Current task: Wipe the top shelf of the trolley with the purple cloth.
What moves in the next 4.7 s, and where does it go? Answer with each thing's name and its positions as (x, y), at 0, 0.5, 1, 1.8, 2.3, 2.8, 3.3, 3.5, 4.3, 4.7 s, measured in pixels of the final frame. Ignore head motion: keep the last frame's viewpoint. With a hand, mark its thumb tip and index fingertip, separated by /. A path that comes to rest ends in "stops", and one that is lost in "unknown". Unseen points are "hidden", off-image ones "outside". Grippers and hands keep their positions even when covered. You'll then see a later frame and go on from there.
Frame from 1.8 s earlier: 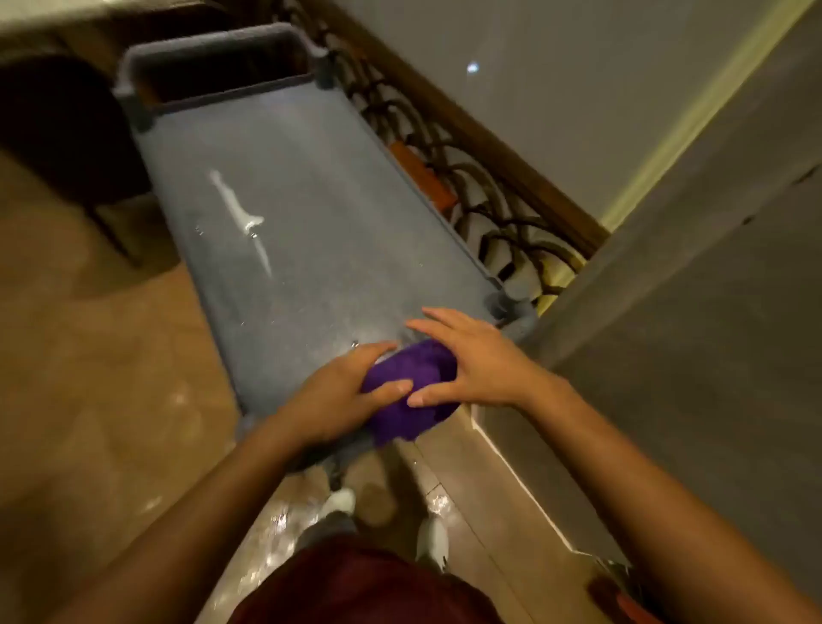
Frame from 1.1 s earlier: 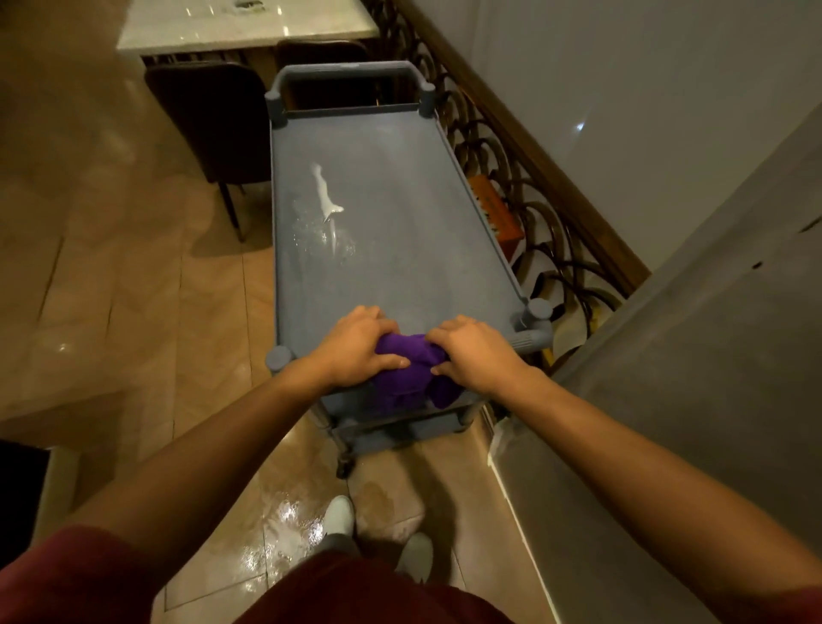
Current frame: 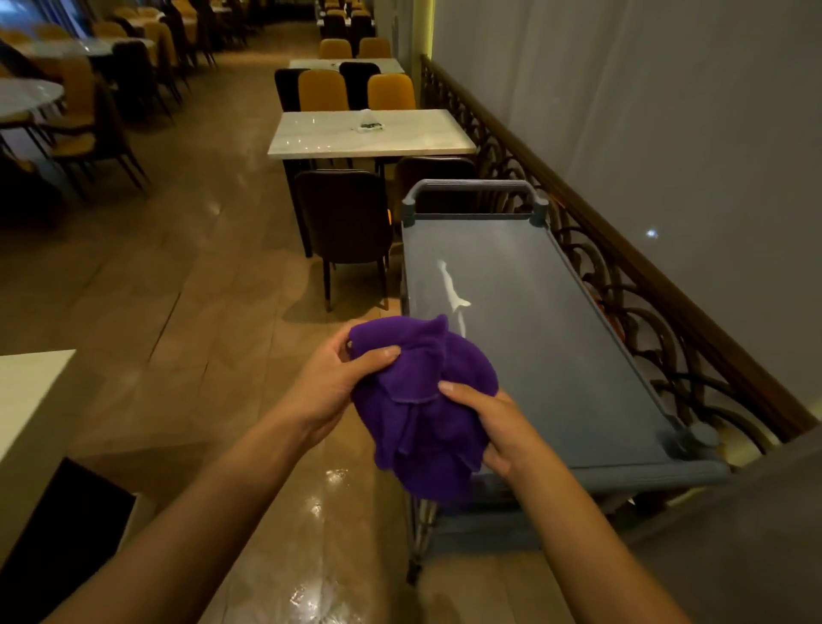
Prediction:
purple cloth: (424, 404) (350, 363) (415, 331) (420, 274) (421, 236) (461, 235) (479, 261) (466, 287) (501, 416) (595, 383)
left hand: (396, 349)/(390, 322) (306, 335)/(343, 340) (394, 313)/(399, 302) (424, 240)/(435, 260) (420, 215)/(440, 213) (471, 211)/(484, 227) (484, 253)/(501, 266) (485, 265)/(489, 277) (505, 323)/(539, 319) (501, 327)/(541, 317)
right hand: (431, 391)/(433, 369) (341, 340)/(365, 318) (428, 333)/(434, 314) (439, 290)/(425, 277) (422, 231)/(437, 243) (471, 225)/(484, 218) (487, 242)/(518, 257) (482, 285)/(498, 288) (504, 397)/(526, 428) (588, 369)/(617, 377)

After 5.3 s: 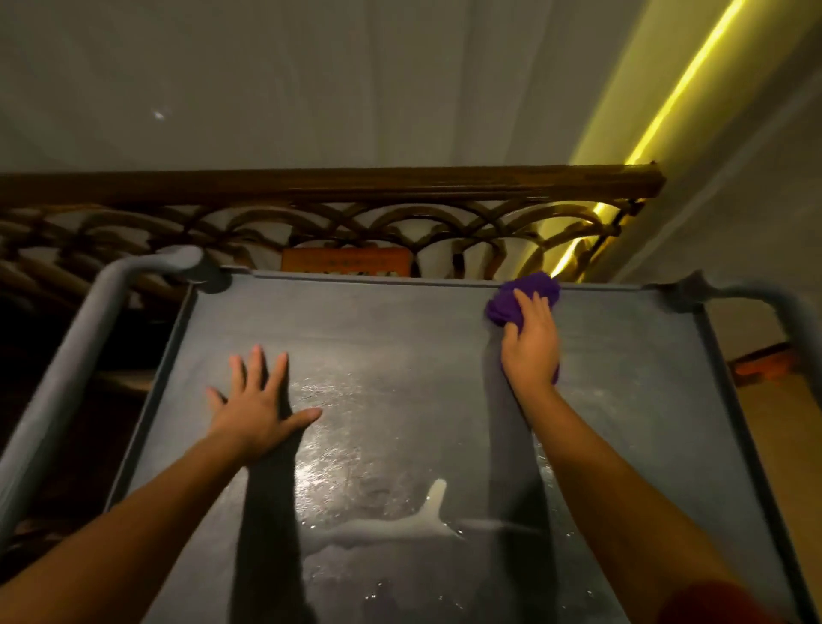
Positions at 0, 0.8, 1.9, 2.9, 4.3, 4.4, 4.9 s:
purple cloth: (527, 313) (190, 442) (585, 435) (543, 484) (207, 546) (221, 534) (179, 561)
left hand: (320, 409)/(283, 351) (207, 600)/(155, 519) (268, 600)/(178, 506) outside/(180, 560) outside/(172, 620) outside outside
right hand: (512, 326)/(520, 294) (200, 470)/(167, 435) (590, 484)/(585, 432) (534, 527)/(540, 478) (183, 541)/(201, 492) (205, 520)/(245, 464) (197, 594)/(178, 554)

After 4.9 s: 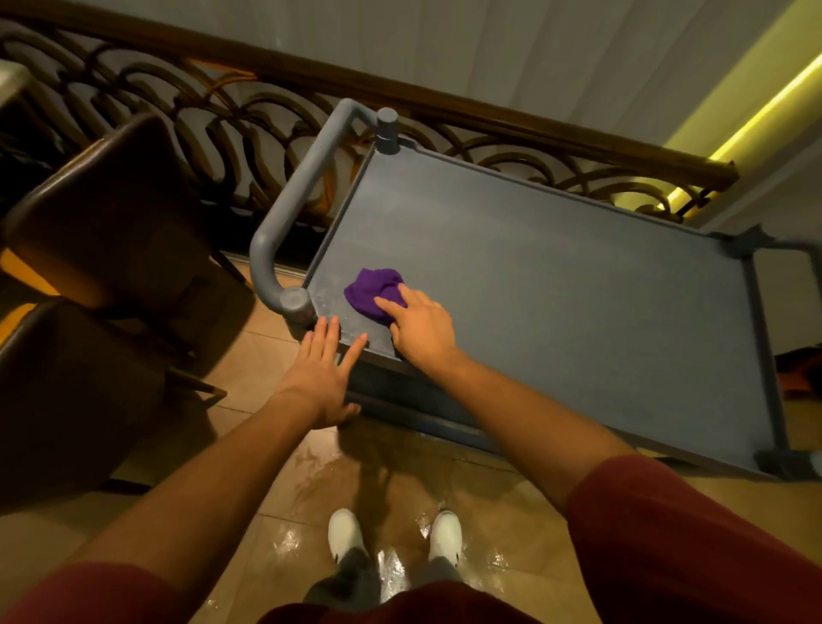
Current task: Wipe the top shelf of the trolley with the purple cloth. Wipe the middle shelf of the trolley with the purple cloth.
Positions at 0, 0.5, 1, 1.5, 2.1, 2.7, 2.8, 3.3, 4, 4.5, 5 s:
purple cloth: (381, 300) (535, 355) (467, 345) (701, 415) (725, 415) (707, 495) (674, 520) (597, 551) (586, 506) (569, 439) (551, 416)
left hand: (363, 401)/(363, 329) (400, 376)/(368, 327) (474, 405)/(428, 337) (483, 392)/(431, 338) (573, 420)/(552, 374) (583, 409)/(564, 363) (602, 427)/(592, 381) (619, 512)/(600, 514) (597, 506)/(595, 480) (583, 414)/(579, 403) (556, 393)/(554, 389)
right hand: (390, 324)/(379, 297) (544, 355)/(545, 350) (472, 349)/(465, 333) (713, 430)/(719, 414) (751, 433)/(741, 415) (700, 451)/(697, 469) (656, 474)/(649, 477) (577, 535)/(616, 481) (559, 522)/(604, 486) (563, 438)/(590, 423) (557, 405)/(562, 397)

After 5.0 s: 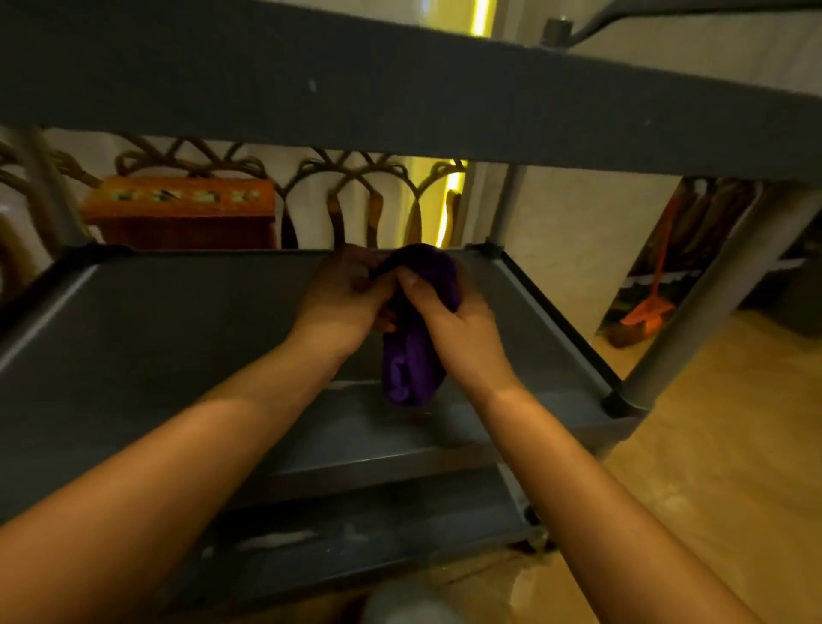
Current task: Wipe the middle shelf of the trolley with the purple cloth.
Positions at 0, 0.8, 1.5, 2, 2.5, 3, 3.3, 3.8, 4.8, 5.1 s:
purple cloth: (416, 324) (489, 345) (323, 371) (422, 329) (325, 315) (107, 335) (88, 405) (156, 379) (339, 409) (503, 403)
left hand: (398, 272)/(390, 266) (169, 426)/(107, 394) (172, 418)/(127, 390) (117, 430)/(84, 399) (25, 461)/outside (3, 457)/outside (3, 463)/outside (87, 426)/(58, 404) (241, 402)/(223, 386) (248, 405)/(226, 402)
right hand: (405, 279)/(409, 267) (474, 334)/(486, 326) (310, 367)/(323, 353) (413, 322)/(425, 328) (315, 294)/(328, 299) (117, 339)/(78, 325) (145, 387)/(77, 410) (207, 364)/(156, 392) (388, 396)/(356, 421) (550, 394)/(529, 425)

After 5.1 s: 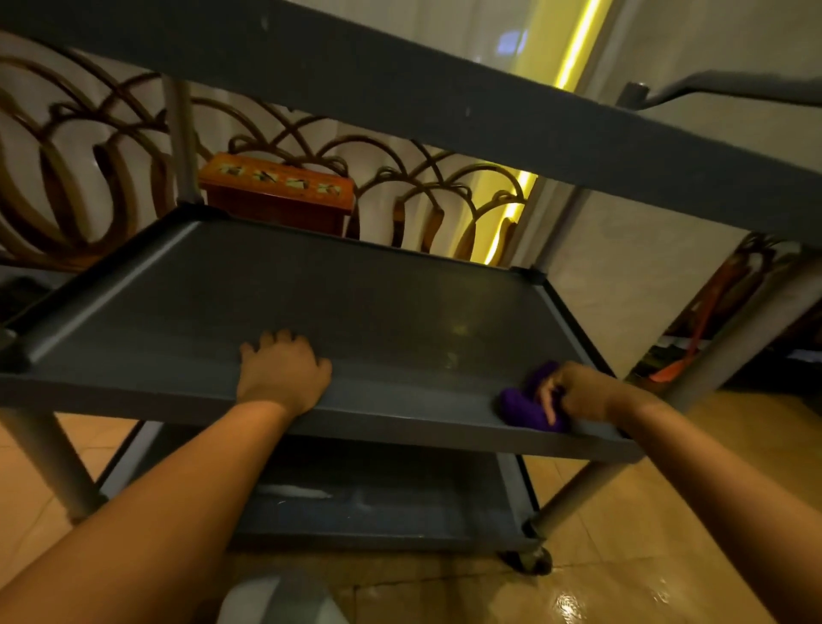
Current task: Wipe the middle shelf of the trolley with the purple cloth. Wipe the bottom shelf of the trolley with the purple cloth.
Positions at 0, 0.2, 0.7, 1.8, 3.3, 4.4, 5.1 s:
purple cloth: (534, 403) (564, 410) (519, 338) (129, 449) (224, 536) (442, 447) (430, 462)
left hand: (320, 354)/(299, 350) (318, 344)/(308, 338) (324, 360)/(304, 335) (62, 353)/(140, 379) (218, 512)/(222, 504) (230, 508)/(192, 481) (224, 536)/(179, 474)
right hand: (578, 404)/(556, 424) (573, 390)/(573, 406) (525, 329)/(536, 331) (89, 500)/(53, 399) (225, 509)/(264, 466) (434, 448)/(452, 437) (437, 463)/(439, 447)

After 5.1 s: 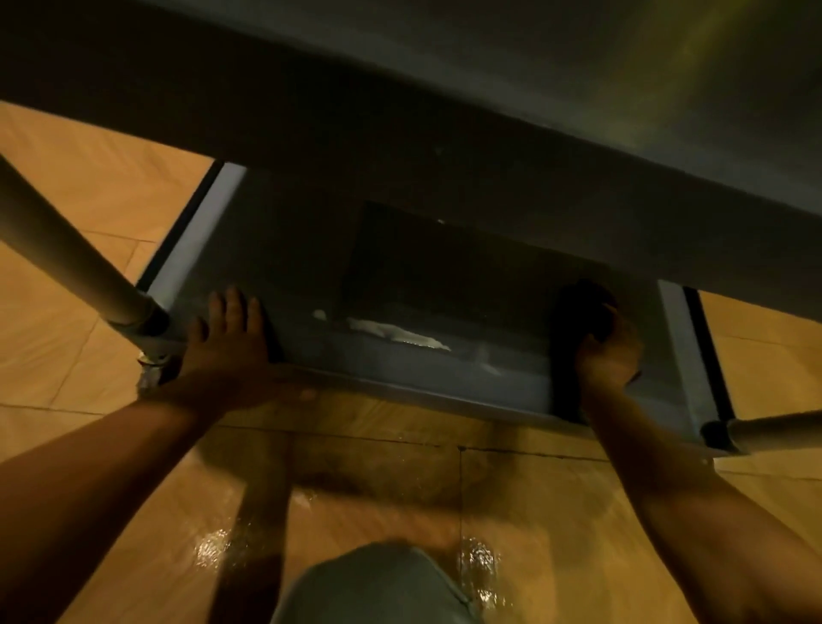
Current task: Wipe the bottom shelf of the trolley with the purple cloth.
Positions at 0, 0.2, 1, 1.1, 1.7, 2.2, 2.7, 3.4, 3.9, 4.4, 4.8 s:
purple cloth: (582, 329) (469, 291) (385, 257) (387, 257) (360, 241) (261, 248) (332, 299) (363, 322) (593, 370) (539, 348) (567, 365)
left hand: (318, 381)/(252, 291) (321, 381)/(255, 292) (299, 356)/(244, 290) (298, 355)/(243, 289) (301, 359)/(244, 289) (271, 358)/(221, 304) (265, 346)/(213, 305) (296, 363)/(247, 312) (294, 362)/(244, 316) (424, 383)/(379, 325) (410, 383)/(375, 333)
right hand: (597, 332)/(600, 312) (474, 296)/(472, 270) (387, 267)/(392, 233) (389, 268)/(393, 232) (369, 254)/(373, 216) (231, 265)/(250, 218) (337, 325)/(330, 292) (382, 354)/(375, 317) (599, 377)/(623, 354) (528, 354)/(557, 315) (572, 381)/(576, 346)

